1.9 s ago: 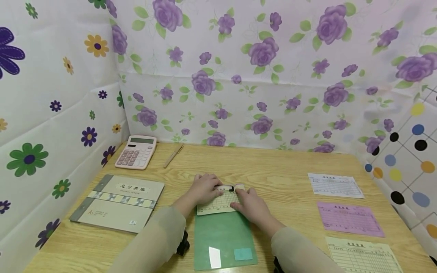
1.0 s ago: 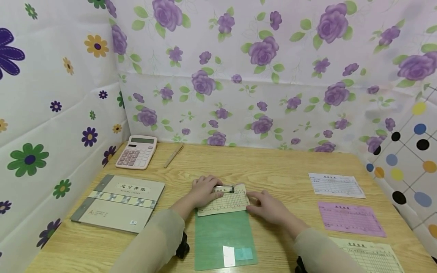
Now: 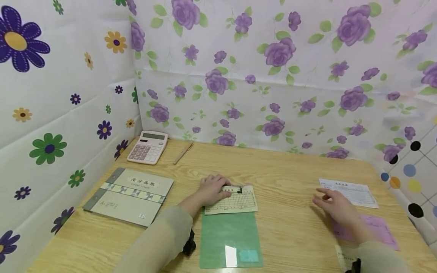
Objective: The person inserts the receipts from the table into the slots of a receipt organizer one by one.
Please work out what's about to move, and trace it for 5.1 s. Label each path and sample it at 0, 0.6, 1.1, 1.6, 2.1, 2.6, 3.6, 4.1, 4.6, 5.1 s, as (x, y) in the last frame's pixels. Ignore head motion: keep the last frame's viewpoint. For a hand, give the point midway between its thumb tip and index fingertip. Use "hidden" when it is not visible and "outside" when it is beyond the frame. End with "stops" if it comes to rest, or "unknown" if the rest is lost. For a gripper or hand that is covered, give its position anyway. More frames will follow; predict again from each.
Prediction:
white receipt: (350, 193) (348, 193) (347, 193) (337, 195) (327, 196) (317, 197) (310, 194) (292, 197) (287, 202) (272, 203)

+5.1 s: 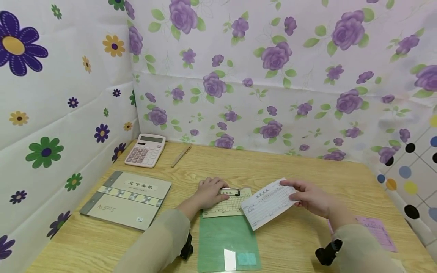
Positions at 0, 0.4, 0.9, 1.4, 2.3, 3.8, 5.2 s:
white receipt: (270, 205) (247, 215) (234, 220) (232, 217) (228, 212) (226, 205) (229, 206)
right hand: (280, 188) (257, 200) (246, 204) (243, 201) (238, 203) (236, 196) (279, 197)

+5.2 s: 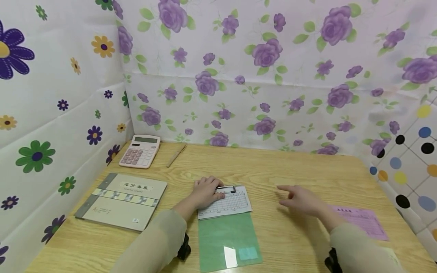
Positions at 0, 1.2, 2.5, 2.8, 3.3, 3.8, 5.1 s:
pink receipt: (361, 221) (351, 222) hidden (344, 212) (335, 204) (309, 196) (238, 211)
right hand: (274, 193) (359, 216) unknown

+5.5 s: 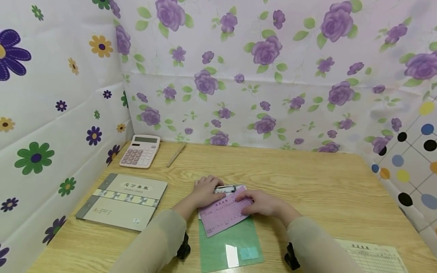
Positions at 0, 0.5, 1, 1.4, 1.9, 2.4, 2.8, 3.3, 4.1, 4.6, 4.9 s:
pink receipt: (227, 212) (226, 213) (225, 211) (223, 208) (223, 201) (224, 201) stops
pale yellow receipt: (372, 258) (372, 258) (372, 258) (372, 258) (372, 258) (372, 258) (372, 258) (372, 258) (372, 258) (353, 257) (353, 253)
right hand: (235, 203) (238, 202) (234, 202) (234, 198) (234, 193) (237, 195) (252, 199) (277, 201) (328, 216) (348, 229) (349, 226)

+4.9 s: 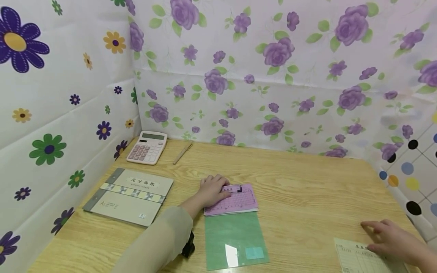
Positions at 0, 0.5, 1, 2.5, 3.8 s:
pale yellow receipt: (369, 258) (358, 243) (354, 240) (352, 232) (296, 204)
right hand: (356, 232) (345, 217) (365, 230) (359, 222) (297, 190)

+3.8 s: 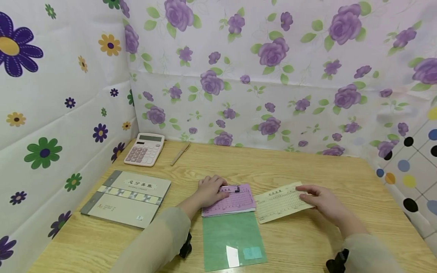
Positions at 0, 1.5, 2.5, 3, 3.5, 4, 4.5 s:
pale yellow receipt: (284, 202) (246, 208) (229, 212) (227, 208) (226, 208) (225, 201) (225, 202)
right hand: (294, 189) (256, 193) (237, 198) (236, 196) stops

